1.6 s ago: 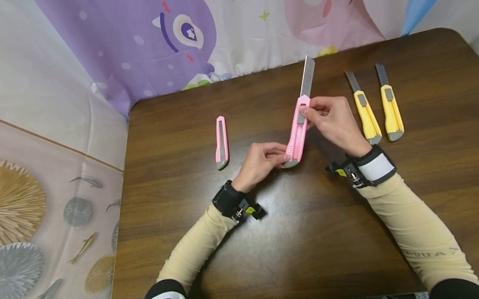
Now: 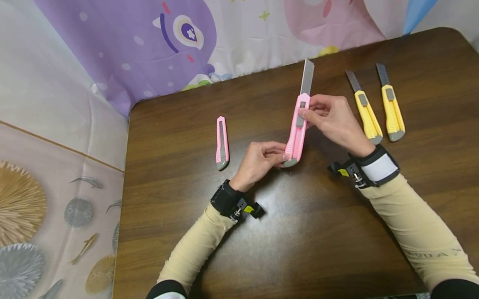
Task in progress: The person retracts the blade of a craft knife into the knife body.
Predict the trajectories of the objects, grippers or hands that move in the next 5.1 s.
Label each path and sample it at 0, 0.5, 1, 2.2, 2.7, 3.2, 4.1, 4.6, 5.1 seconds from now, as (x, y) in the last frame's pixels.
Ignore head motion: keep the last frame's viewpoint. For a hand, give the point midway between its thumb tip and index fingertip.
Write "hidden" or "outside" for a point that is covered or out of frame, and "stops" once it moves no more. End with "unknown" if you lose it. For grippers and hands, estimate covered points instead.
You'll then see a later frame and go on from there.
right hand: (294, 112) (293, 115) (292, 117) (292, 120) (290, 116) (290, 118) (288, 118) stops

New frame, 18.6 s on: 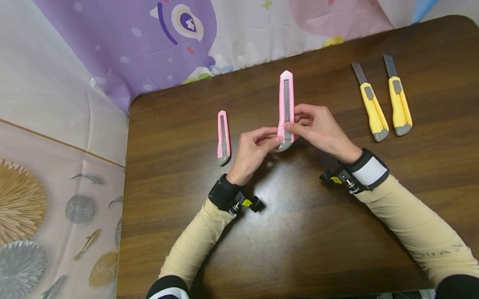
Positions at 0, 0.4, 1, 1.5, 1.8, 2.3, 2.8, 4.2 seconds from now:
pink craft knife: (286, 111) (285, 112) (281, 112) (259, 119) (248, 126) (240, 130) (239, 130) (238, 133)
left hand: (278, 136) (277, 137) (266, 129) (236, 117) (227, 115) (221, 114) (223, 114) (238, 118)
right hand: (281, 124) (281, 124) (278, 123) (257, 128) (245, 133) (238, 136) (239, 136) (294, 101)

